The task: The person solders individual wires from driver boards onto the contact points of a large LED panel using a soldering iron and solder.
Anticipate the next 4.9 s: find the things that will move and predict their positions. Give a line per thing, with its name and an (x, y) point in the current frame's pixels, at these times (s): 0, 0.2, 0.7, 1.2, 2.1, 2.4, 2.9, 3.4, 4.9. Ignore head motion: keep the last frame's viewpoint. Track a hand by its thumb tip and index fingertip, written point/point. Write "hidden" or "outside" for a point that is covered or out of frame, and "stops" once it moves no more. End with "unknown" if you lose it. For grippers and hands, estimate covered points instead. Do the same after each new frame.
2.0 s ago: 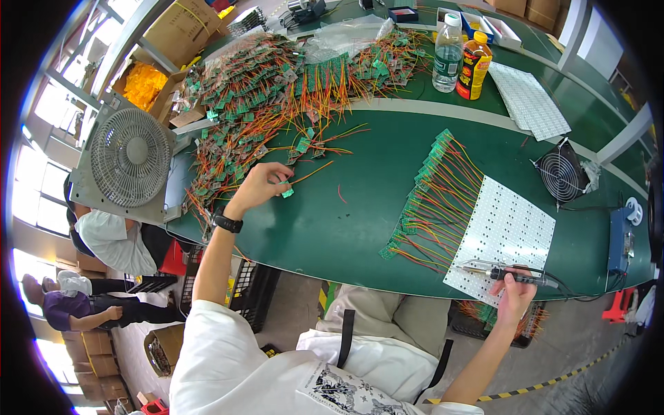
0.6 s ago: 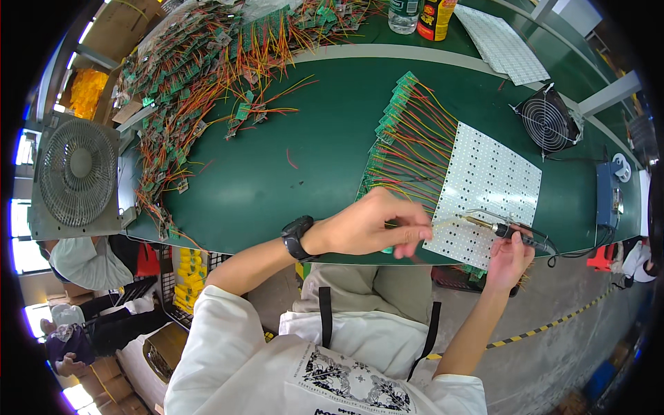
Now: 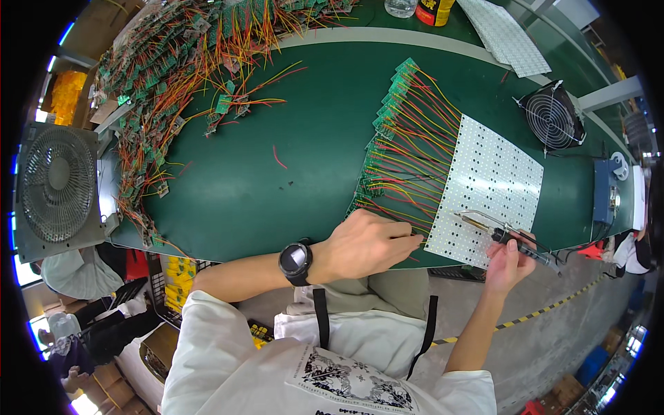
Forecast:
soldering iron: (505, 238) (507, 243) (523, 234) (494, 248) (487, 249) (487, 249) (493, 246) (493, 245) (486, 250)
left hand: (407, 248)/(415, 239) (407, 257)/(417, 247) (406, 248)/(407, 243) (406, 244)/(407, 239) (404, 246)/(405, 240) (404, 245)/(406, 240) (408, 251)/(405, 243) (399, 276)/(385, 257) (404, 247)/(410, 243)
right hand: (510, 240)/(513, 230) (511, 248)/(516, 238) (538, 239)/(536, 231) (502, 252)/(505, 239) (492, 254)/(497, 242) (492, 253)/(497, 241) (500, 251)/(502, 236) (500, 247)/(506, 231) (492, 251)/(497, 240)

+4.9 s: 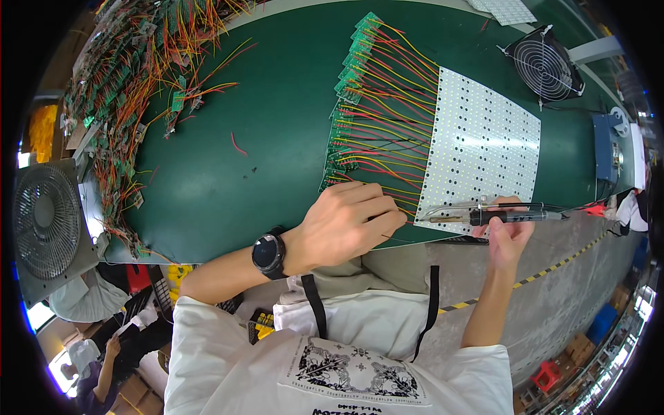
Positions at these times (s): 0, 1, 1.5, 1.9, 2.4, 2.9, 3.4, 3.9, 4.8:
soldering iron: (485, 217) (480, 220) (484, 221) (501, 185) (539, 130) (519, 104) stops
green driver board with red and yellow wires: hidden hidden hidden hidden hidden hidden hidden (206, 103) (229, 161)
left hand: (390, 223)/(396, 218) (387, 222)/(396, 217) (386, 223)/(396, 217) (389, 223)/(403, 210) (428, 257)/(449, 235) (384, 231)/(393, 218) (207, 97)/(193, 101) (208, 113)/(203, 100) (223, 130)/(227, 131)
right hand: (491, 218)/(496, 205) (486, 223)/(492, 207) (493, 222)/(496, 207) (513, 188)/(509, 176) (548, 131)/(540, 126) (526, 101)/(520, 99) stops

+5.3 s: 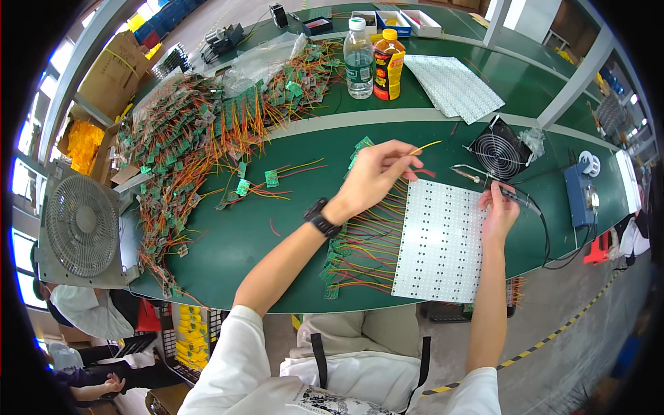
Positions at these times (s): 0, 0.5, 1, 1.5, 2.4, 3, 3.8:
left hand: (411, 159)/(416, 157) (419, 180)/(419, 179) (414, 181)/(414, 180) (415, 181)/(414, 180) (416, 180)/(415, 180) (424, 191)/(416, 184) (429, 185)/(425, 182)

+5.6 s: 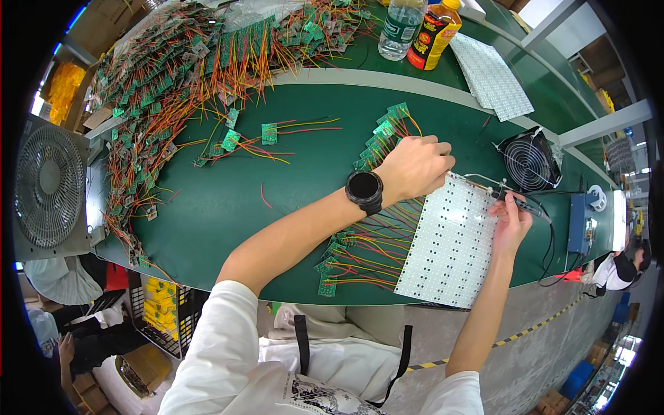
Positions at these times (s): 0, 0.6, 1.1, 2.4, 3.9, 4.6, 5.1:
green driver board with red and yellow wires: (269, 133) (269, 133) (263, 131) hidden (344, 246) stops
left hand: (442, 171)/(438, 168) (420, 163)/(428, 146) (274, 130)/(276, 120) (454, 166)/(454, 169) (444, 179)/(439, 178) stops

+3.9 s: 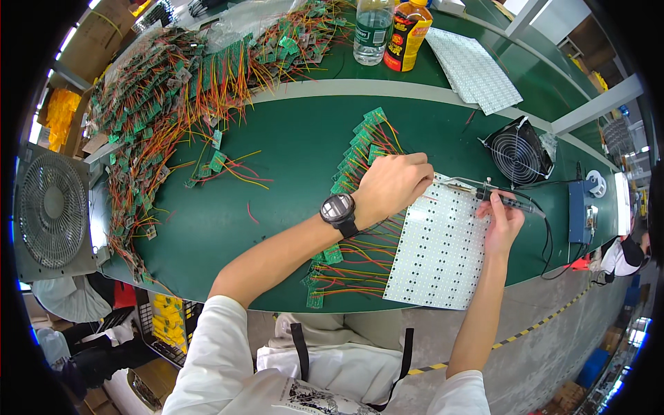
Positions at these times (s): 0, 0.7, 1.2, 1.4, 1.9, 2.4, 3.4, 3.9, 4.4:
left hand: (428, 181)/(423, 180) (427, 180)/(423, 180) (429, 181)/(423, 181) (432, 180)/(424, 179) (419, 219)/(420, 206) (427, 190)/(426, 185) stops

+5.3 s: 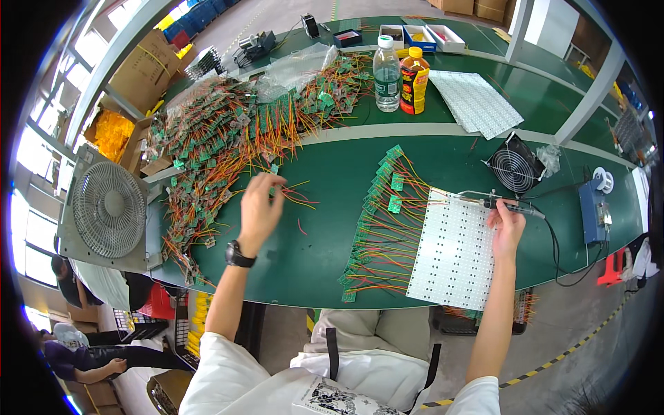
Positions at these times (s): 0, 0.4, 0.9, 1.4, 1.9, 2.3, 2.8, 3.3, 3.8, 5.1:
green driver board with red and yellow wires: (268, 188) (265, 188) (273, 183) (327, 195) hidden hidden hidden hidden hidden hidden
left hand: (282, 188)/(284, 183) (276, 190)/(280, 181) (272, 178)/(269, 179) (323, 177)/(326, 176) (427, 189)/(431, 189) (434, 207)/(433, 204) (437, 204)/(433, 203) (435, 205)/(431, 204) (435, 206)/(431, 204) (436, 227)/(433, 214)

